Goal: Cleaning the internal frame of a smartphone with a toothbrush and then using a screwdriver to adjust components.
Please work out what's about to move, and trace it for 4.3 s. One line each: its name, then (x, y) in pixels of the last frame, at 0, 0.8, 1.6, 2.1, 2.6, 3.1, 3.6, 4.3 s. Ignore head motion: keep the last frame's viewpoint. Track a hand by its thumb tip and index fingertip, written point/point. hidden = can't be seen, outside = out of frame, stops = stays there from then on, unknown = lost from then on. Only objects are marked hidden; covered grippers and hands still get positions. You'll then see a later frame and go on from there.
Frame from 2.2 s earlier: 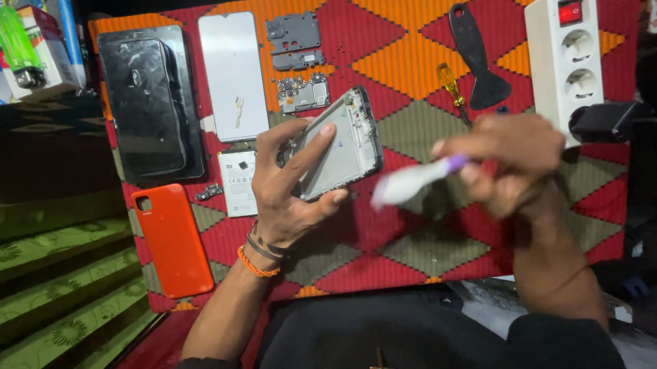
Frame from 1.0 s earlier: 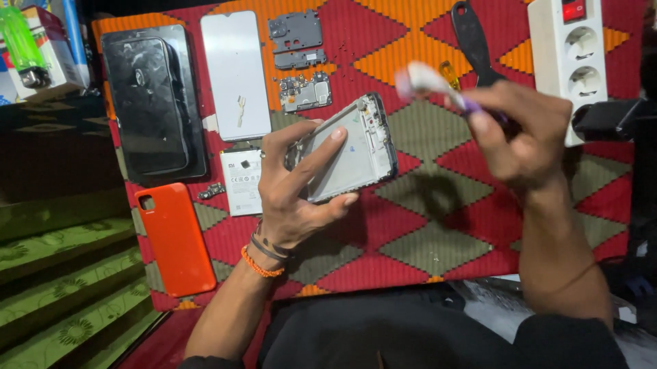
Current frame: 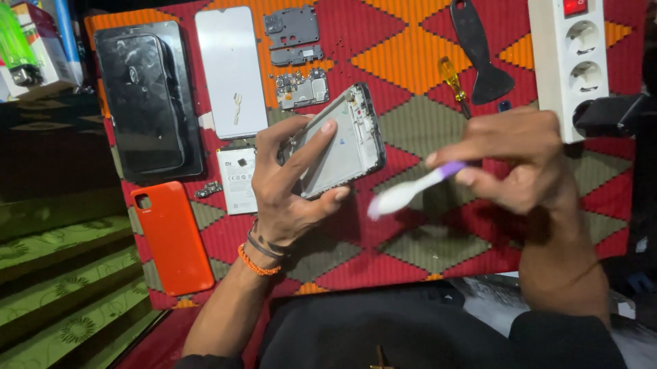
white and purple toothbrush: (446, 171) (456, 130) (453, 106) (437, 124) (452, 170) (449, 108) (427, 133) (419, 93)
left hand: (347, 190)/(325, 130) (351, 192)/(328, 132) (350, 196)/(332, 134) (351, 195)/(333, 134) (349, 195)/(327, 135) (349, 192)/(328, 131) (337, 186)/(337, 114) (324, 141)/(333, 106)
right hand: (463, 168)/(440, 168) (471, 136)/(451, 130) (464, 116)/(443, 109) (454, 132)/(434, 128) (468, 173)/(445, 173) (458, 117)/(444, 104) (438, 147)/(420, 133) (425, 107)/(425, 92)

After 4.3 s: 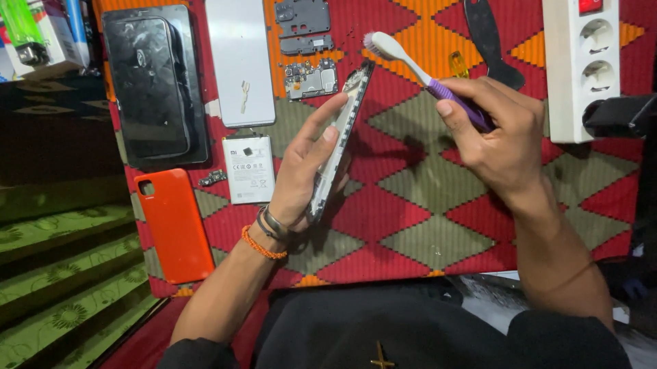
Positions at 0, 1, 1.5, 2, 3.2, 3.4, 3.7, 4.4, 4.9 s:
smartphone internal frame: (340, 144) (337, 146) (337, 148) (330, 136) (329, 136) (328, 135) (331, 137) (375, 180) (329, 165)
white and purple toothbrush: (433, 86) (441, 94) (423, 115) (394, 152) (411, 144) (397, 170) (407, 150) (448, 121) (412, 223)
left hand: (336, 132)/(346, 98) (333, 133)/(338, 96) (332, 134)/(338, 97) (324, 132)/(329, 95) (321, 127)/(324, 91) (318, 126)/(322, 91) (322, 129)/(322, 92) (344, 159)/(390, 147) (252, 125)/(272, 104)
right hand: (439, 100)/(440, 86) (452, 108)/(443, 91) (437, 131)/(424, 113) (408, 160)/(396, 153) (423, 157)/(410, 138) (413, 182)/(399, 166) (417, 158)/(407, 142) (423, 140)/(433, 127) (382, 209)/(409, 204)

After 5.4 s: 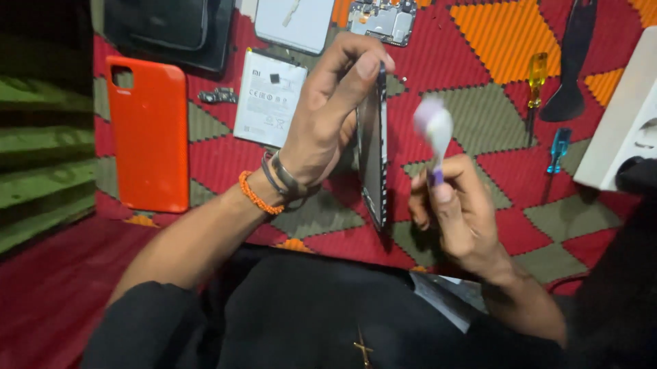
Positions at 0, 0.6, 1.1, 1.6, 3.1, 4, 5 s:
smartphone internal frame: (375, 146) (354, 162) (352, 173) (337, 181) (345, 193) stops
white and purple toothbrush: (437, 176) (432, 182) hidden hidden (469, 132) (447, 137) (439, 148)
left hand: (370, 63)/(386, 67) (337, 63)/(357, 88) (365, 65)/(364, 100) (355, 73)/(358, 103) (387, 92)/(365, 129) (385, 92)/(365, 131) (385, 91)/(376, 131)
right hand: (441, 189)/(423, 186) (434, 197)/(418, 203) unknown

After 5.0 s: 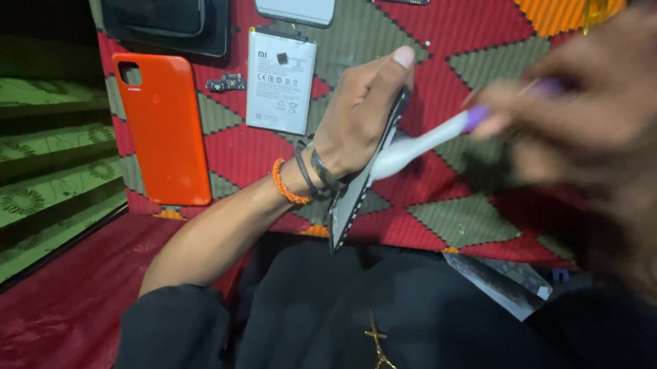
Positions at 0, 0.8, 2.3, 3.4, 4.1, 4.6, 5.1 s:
smartphone internal frame: (364, 176) (362, 177) (369, 175) (372, 175) (372, 176) (375, 173) (380, 169)
white and purple toothbrush: (472, 119) (466, 126) (496, 91) (570, 75) hidden hidden (554, 87)
right hand: (519, 112)/(483, 89) (488, 110)/(474, 100) (512, 137)/(494, 89) (579, 110)/(568, 90) (577, 107)/(549, 109) (651, 54)/outside (620, 120)/outside

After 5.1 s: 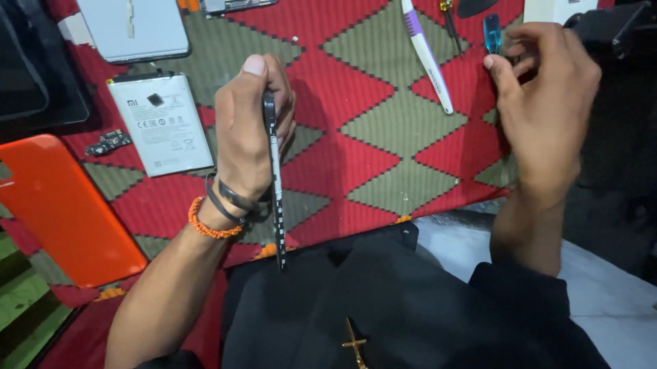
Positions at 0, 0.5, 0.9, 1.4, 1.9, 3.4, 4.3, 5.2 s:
smartphone internal frame: (276, 179) (271, 192) (273, 188) (292, 168) (290, 164) (289, 149) (292, 147) (294, 147)
blue-handled screwdriver: (494, 47) (505, 138) (363, 171) (359, 177) (377, 136) (371, 131) stops
left hand: (254, 61)/(280, 112) (245, 77)/(270, 123) (248, 69)/(270, 118) (263, 72)/(281, 96) (269, 61)/(288, 98) (263, 50)/(291, 93) (265, 51)/(290, 95) (270, 51)/(291, 95)
right hand: (491, 55)/(511, 32) (502, 131)/(522, 136) (324, 176)/(319, 164) (303, 213)/(326, 178) (350, 139)/(335, 122) (319, 143)/(335, 139) stops

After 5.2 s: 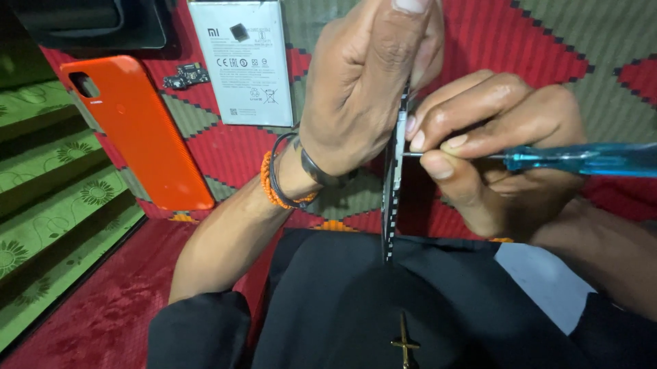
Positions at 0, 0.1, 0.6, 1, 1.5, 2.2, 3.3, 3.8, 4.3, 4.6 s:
blue-handled screwdriver: (526, 159) (527, 151) (524, 154) (520, 163) (520, 158) (513, 171) stops
left hand: outside/(414, 72) (403, 3)/(419, 69) (402, 5)/(415, 72) (399, 6)/(421, 68) (399, 3)/(417, 70) stops
right hand: (429, 153)/(455, 151) (434, 143)/(463, 141) (431, 146)/(459, 144) (424, 158)/(447, 159) (421, 155)/(449, 159) (417, 168)/(434, 185) (418, 171)/(432, 182) (418, 173)/(435, 183) (416, 173)/(433, 182) (413, 170)/(429, 181)

